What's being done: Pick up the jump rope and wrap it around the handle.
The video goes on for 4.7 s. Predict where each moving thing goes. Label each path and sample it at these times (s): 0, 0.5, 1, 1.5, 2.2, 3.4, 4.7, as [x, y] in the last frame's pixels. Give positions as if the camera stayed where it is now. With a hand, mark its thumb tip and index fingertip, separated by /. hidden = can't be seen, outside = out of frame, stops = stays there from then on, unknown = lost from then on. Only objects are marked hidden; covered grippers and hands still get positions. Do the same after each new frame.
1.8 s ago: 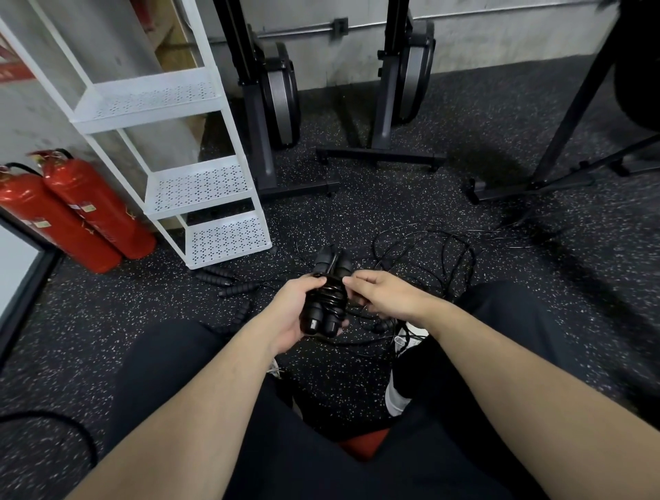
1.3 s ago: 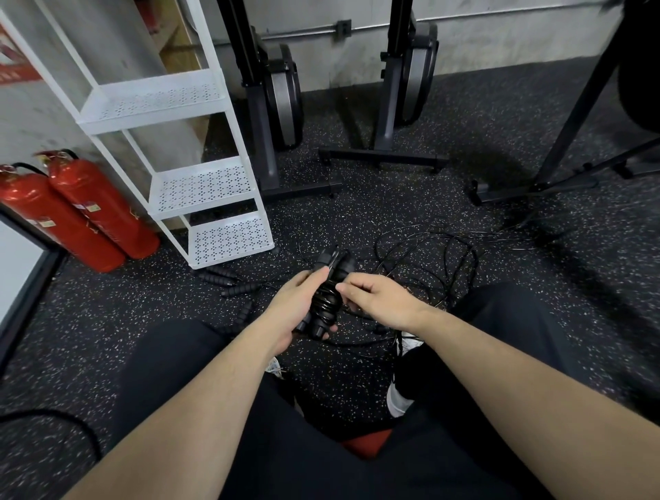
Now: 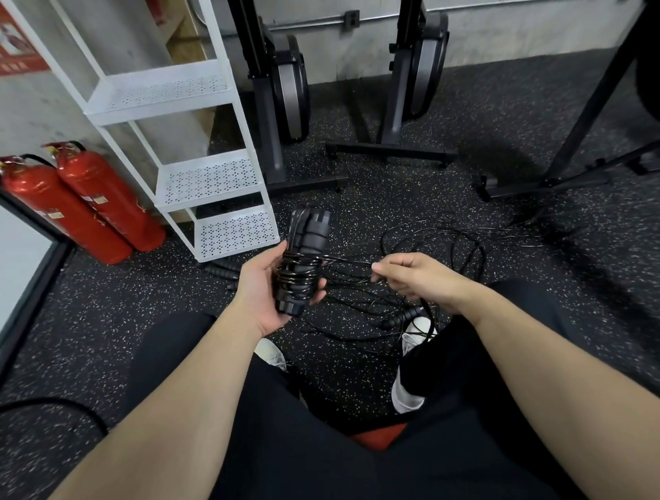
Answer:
black jump rope with foam handles: [300, 265] [350, 334] [353, 330] [336, 318] [336, 306] [325, 291] [341, 316]
left hand: [293, 247]/[319, 252] [359, 314]/[359, 317] [370, 315]/[357, 291] [347, 294]/[348, 277] [339, 284]/[344, 274] [331, 257]/[340, 278] [351, 289]/[356, 283]
right hand: [372, 264]/[374, 283] [365, 300]/[377, 300] [362, 290]/[375, 286] [358, 277]/[360, 287] [351, 274]/[365, 297] [350, 278]/[362, 302] [378, 282]/[385, 284]

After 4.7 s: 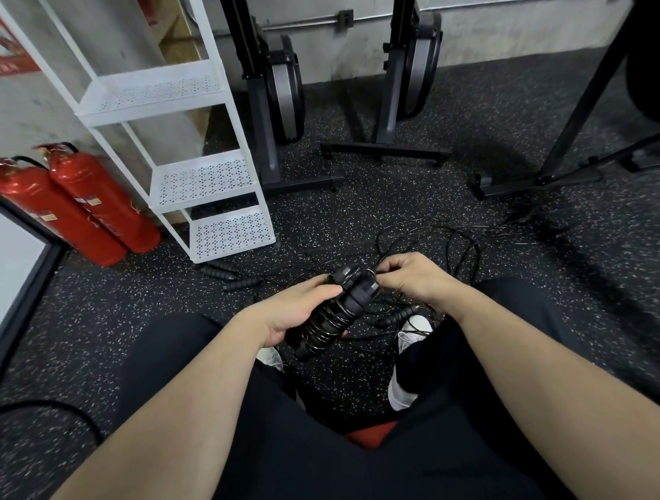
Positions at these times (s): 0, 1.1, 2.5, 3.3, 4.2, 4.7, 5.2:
black jump rope with foam handles: [334, 314] [340, 324] [329, 289] [331, 300] [326, 273] [342, 286] [337, 293]
left hand: [344, 287]/[349, 282] [360, 322]/[353, 292] [339, 282]/[324, 254] [338, 263]/[342, 283] [331, 252]/[313, 242] [339, 258]/[334, 250] [322, 258]/[321, 254]
right hand: [371, 281]/[378, 282] [357, 285]/[358, 289] [348, 283]/[338, 277] [353, 280]/[346, 276] [361, 258]/[357, 283] [371, 246]/[376, 240] [358, 264]/[354, 251]

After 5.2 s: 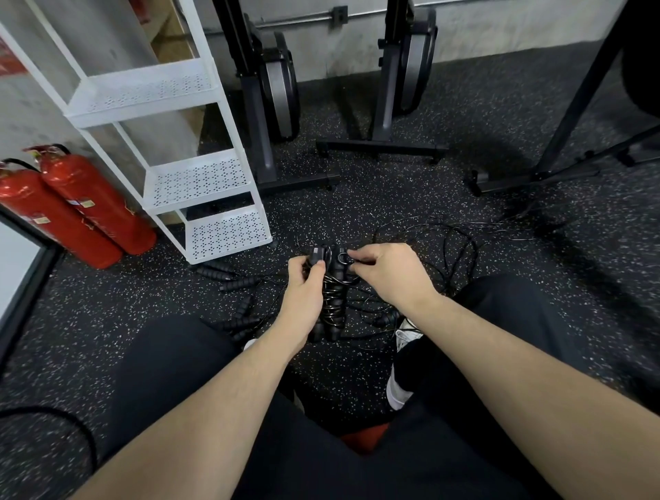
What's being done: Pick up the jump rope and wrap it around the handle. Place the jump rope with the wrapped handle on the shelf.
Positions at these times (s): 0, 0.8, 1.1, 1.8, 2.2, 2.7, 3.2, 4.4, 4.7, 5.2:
black jump rope with foam handles: [332, 293] [334, 301] [330, 313] [336, 308] [338, 306] [341, 306] [341, 307] [330, 265] [311, 221] [237, 99]
left hand: [317, 258]/[315, 254] [335, 266]/[333, 266] [334, 283]/[333, 270] [332, 275]/[332, 268] [334, 274]/[331, 264] [337, 274]/[336, 262] [339, 273]/[330, 261] [338, 238]/[331, 233] [301, 181]/[304, 189] [210, 86]/[206, 71]
right hand: [353, 264]/[349, 250] [348, 271]/[349, 262] [345, 281]/[346, 276] [338, 282]/[337, 260] [347, 271]/[341, 253] [345, 272]/[349, 257] [333, 270]/[338, 263] [356, 237]/[349, 228] [302, 215]/[311, 188] [242, 91]/[243, 80]

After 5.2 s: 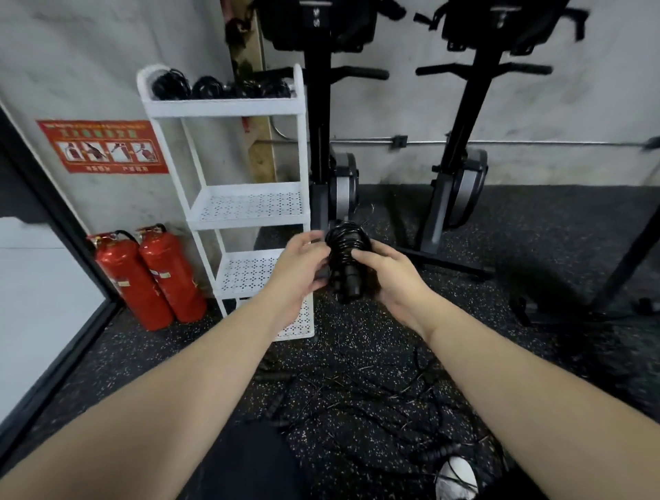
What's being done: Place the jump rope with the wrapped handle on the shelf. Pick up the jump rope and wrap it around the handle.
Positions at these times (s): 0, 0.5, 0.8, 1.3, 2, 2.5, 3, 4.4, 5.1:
black jump rope with foam handles: [346, 260] [294, 185] [276, 191] [283, 187] [282, 191] stops
left hand: [327, 248]/[326, 234] [288, 197]/[283, 190] [271, 196]/[262, 193] [282, 189]/[272, 182] [285, 201]/[280, 195] [306, 228]/[310, 224] [371, 332]/[373, 321] [388, 416]/[393, 415] [396, 407]/[397, 394]
right hand: [352, 256]/[352, 242] [300, 179]/[296, 179] [293, 182]/[295, 180] [306, 205]/[303, 207] [320, 215]/[315, 217] [332, 218]/[325, 227] [365, 291]/[379, 296] [438, 473]/[424, 465] [417, 404]/[419, 411]

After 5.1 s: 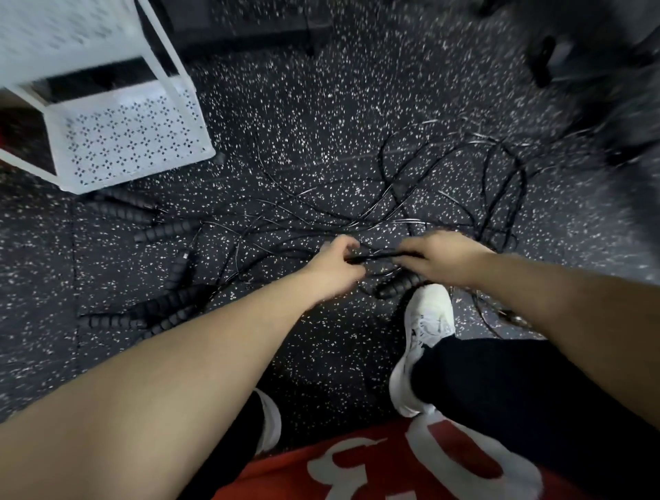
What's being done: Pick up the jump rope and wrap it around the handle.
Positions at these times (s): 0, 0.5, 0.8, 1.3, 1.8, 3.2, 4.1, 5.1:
black jump rope with foam handles: [379, 255] [405, 254] [463, 229] [655, 165] outside hidden outside outside
left hand: [360, 268]/[361, 243] [383, 256]/[389, 273] [414, 241]/[437, 254] [459, 211]/[473, 207] outside/[626, 395] [347, 392]/[332, 307] unknown
right hand: [395, 257]/[397, 265] [405, 267]/[401, 259] [494, 245]/[491, 255] outside/[618, 298] outside unknown

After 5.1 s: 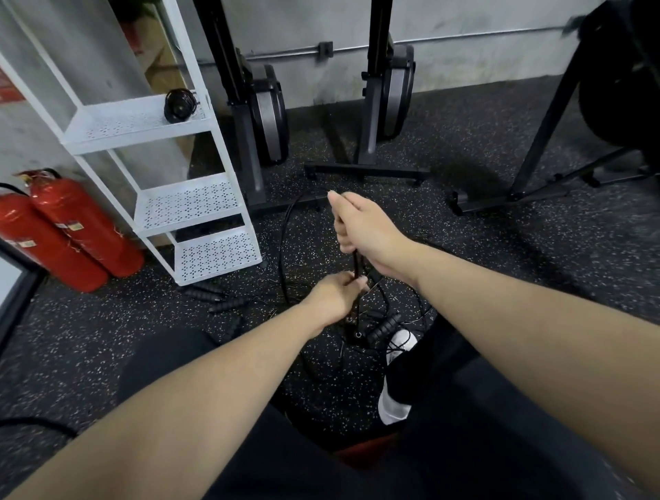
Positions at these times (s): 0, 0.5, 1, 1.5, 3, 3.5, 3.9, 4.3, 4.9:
black jump rope with foam handles: [357, 278] [341, 338] [334, 323] [349, 312] [329, 296] [299, 267] [289, 274] [282, 274] [287, 282]
left hand: [366, 277]/[368, 287] [320, 233]/[329, 247] [322, 237]/[332, 241] [360, 318]/[354, 306] [323, 288]/[331, 280] [298, 264]/[299, 258] [281, 261]/[295, 273] [303, 283]/[299, 280] [302, 289]/[309, 286]
right hand: [331, 194]/[340, 217] [331, 314]/[329, 299] [348, 257]/[344, 281] [378, 249]/[373, 267] [373, 247]/[382, 284] [355, 261]/[341, 265] [333, 285]/[322, 277] [310, 315]/[293, 292] [324, 311]/[331, 333]

